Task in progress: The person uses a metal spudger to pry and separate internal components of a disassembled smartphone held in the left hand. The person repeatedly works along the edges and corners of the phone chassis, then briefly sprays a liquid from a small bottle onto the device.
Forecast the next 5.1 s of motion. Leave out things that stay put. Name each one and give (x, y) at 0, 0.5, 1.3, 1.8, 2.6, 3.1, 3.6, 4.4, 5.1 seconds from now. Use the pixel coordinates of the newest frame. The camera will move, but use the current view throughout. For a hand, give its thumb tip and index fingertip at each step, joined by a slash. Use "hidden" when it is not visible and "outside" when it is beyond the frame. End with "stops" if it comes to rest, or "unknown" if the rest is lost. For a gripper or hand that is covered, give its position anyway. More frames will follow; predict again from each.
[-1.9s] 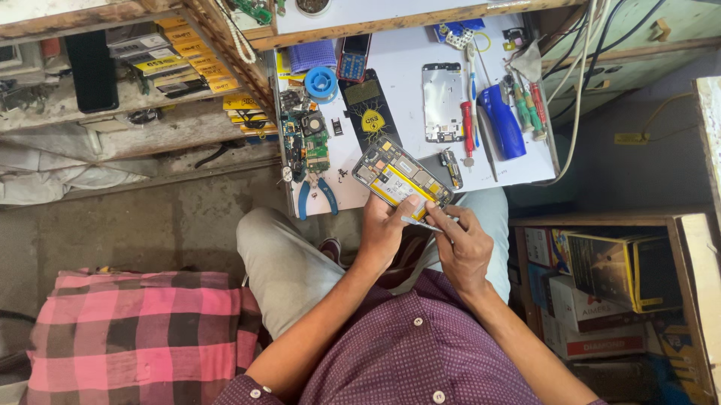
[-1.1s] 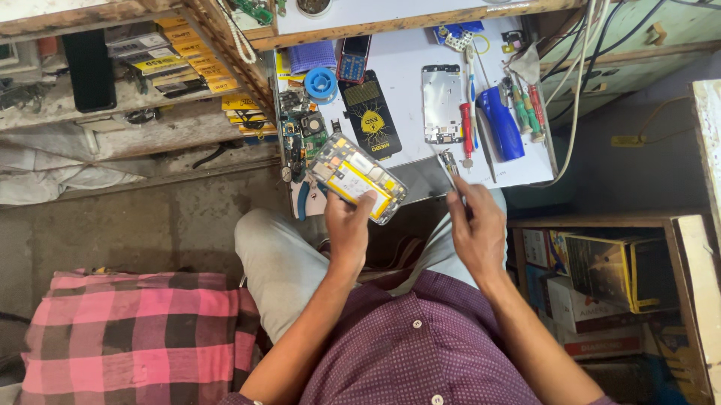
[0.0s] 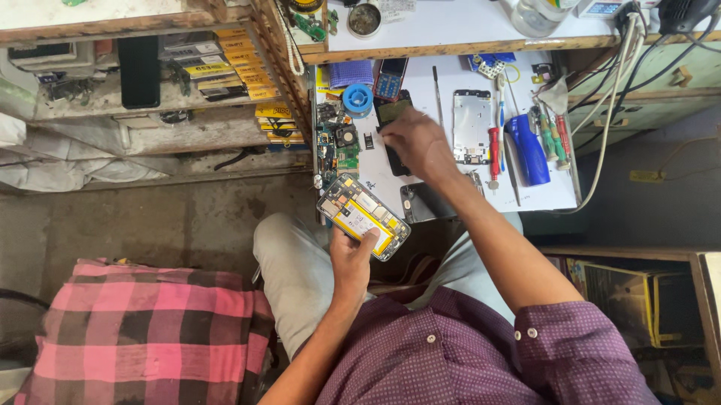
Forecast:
opened smartphone with yellow-edged battery: (364, 216) (361, 215) (357, 213) (394, 204) (409, 210) (420, 212) stops
small thin metal pry tool: (383, 134) (385, 142) (389, 153) (442, 219) (448, 241) (471, 235) (470, 233) (468, 243) (466, 246)
left hand: (374, 230)/(360, 210) (372, 229)/(358, 209) (367, 224)/(353, 205) (402, 215)/(392, 197) (420, 214)/(410, 204) (426, 227)/(417, 206) stops
right hand: (381, 135)/(377, 128) (357, 158)/(364, 150) (395, 163)/(400, 160) (454, 229)/(447, 219) (443, 249)/(441, 232) (478, 224)/(491, 209) (479, 231)/(486, 223) (473, 249)/(481, 247) (467, 251)/(476, 253)

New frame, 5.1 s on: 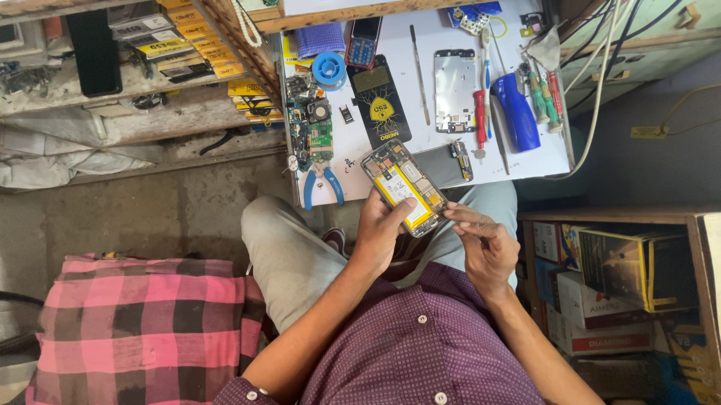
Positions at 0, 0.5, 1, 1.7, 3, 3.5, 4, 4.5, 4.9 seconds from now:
right hand: (456, 225)/(466, 227) (457, 226)/(466, 228) (452, 226)/(461, 229) (454, 223)/(463, 225) (447, 217)/(454, 220) (451, 219)/(453, 220) (450, 220)/(458, 224) (452, 220)/(461, 223) (447, 224)/(451, 227)

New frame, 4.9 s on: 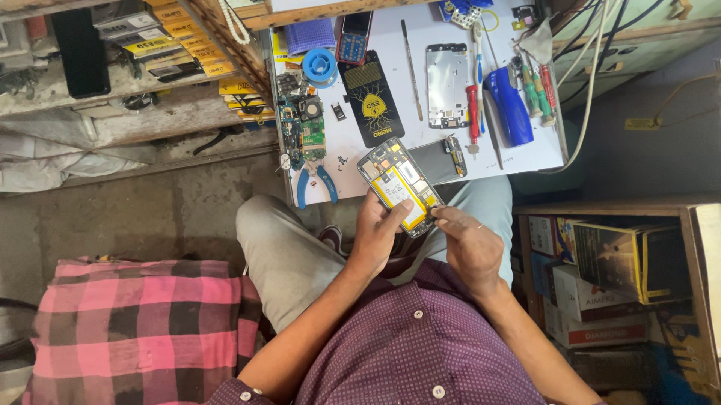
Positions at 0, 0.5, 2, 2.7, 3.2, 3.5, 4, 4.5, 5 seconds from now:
opened smartphone with yellow-edged battery: (401, 188) (398, 186) (403, 187) (404, 186) (406, 188) (404, 188) (398, 184) (404, 191) (434, 181)
left hand: (408, 203)/(401, 183) (405, 201)/(397, 178) (410, 203)/(402, 179) (411, 203)/(403, 180) (412, 206)/(407, 185) (411, 205)/(404, 184) (403, 201)/(396, 181) (407, 205)/(393, 171) (413, 202)/(414, 186)
right hand: (442, 220)/(446, 223) (439, 222)/(439, 223) (454, 210)/(460, 208) (453, 205)/(458, 202) (448, 207)/(456, 201) (453, 206)/(458, 200) (456, 215)/(460, 208) (469, 203)/(459, 196) (445, 193)/(438, 185)

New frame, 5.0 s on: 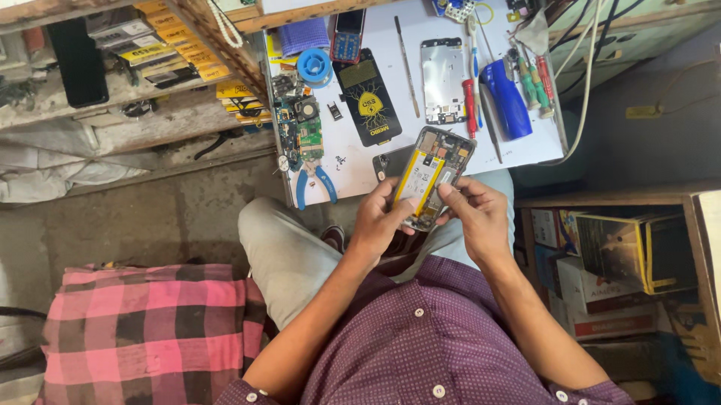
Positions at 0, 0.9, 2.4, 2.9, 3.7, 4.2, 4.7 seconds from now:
opened smartphone with yellow-edged battery: (434, 178) (423, 184) (418, 188) (441, 172) (436, 173) (444, 171) (435, 174)
left hand: (414, 199)/(414, 183) (415, 211)/(411, 196) (413, 216)/(408, 192) (415, 208)/(415, 195) (419, 211)/(418, 203) (417, 208)/(417, 200) (412, 212)/(414, 208)
right hand: (445, 189)/(438, 181) (436, 192)/(428, 184) (431, 196)/(424, 189) (443, 191)/(442, 185) (440, 192)/(440, 187) (446, 190)/(444, 186) (438, 193)/(439, 186)

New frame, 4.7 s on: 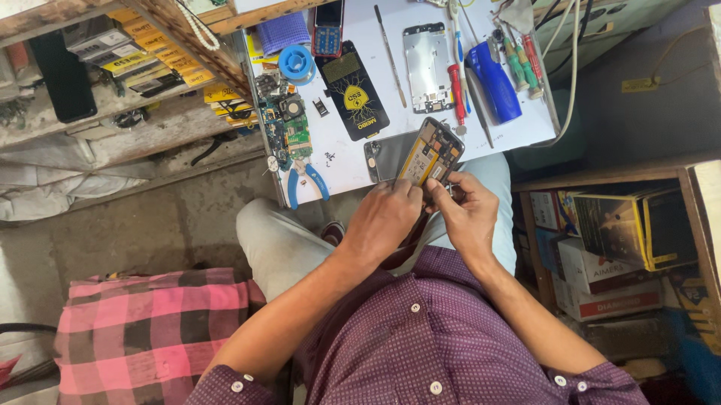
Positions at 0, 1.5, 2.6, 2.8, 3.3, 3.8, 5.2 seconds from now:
opened smartphone with yellow-edged battery: (428, 164) (404, 162) (402, 167) (402, 169) (401, 171) (419, 165) (438, 155)
left hand: (408, 204)/(409, 200) (408, 185)/(400, 169) (410, 188)/(399, 170) (412, 188)/(401, 171) (410, 191)/(398, 171) (409, 183)/(408, 165) (420, 198)/(416, 195)

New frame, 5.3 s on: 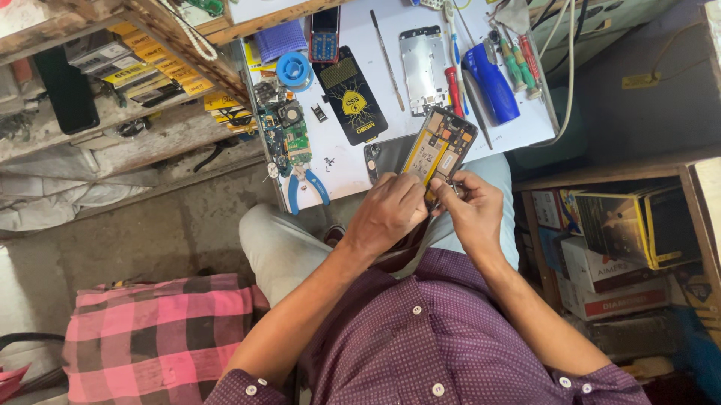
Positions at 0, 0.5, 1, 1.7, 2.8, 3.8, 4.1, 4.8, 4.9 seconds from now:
opened smartphone with yellow-edged battery: (438, 156) (435, 161) (438, 160) (447, 152) (435, 162) (395, 166) stops
small thin metal pry tool: (453, 186) hidden hidden hidden hidden (447, 176) (445, 177) (446, 170) (453, 169)
left hand: (419, 199)/(415, 200) (417, 209)/(416, 203) (416, 205)/(416, 197) (431, 203)/(434, 178) (414, 192)/(389, 152) (393, 176)/(381, 156) (394, 179)/(381, 155) (413, 189)/(379, 153) (414, 186)/(384, 153)
right hand: (436, 184)/(435, 178) (440, 180)/(435, 178) (444, 177)/(437, 176) (447, 180)/(443, 168) (446, 179)/(439, 175) (436, 188)/(434, 157) (429, 193)/(430, 160) (438, 186)/(444, 151) (457, 173)/(455, 150)

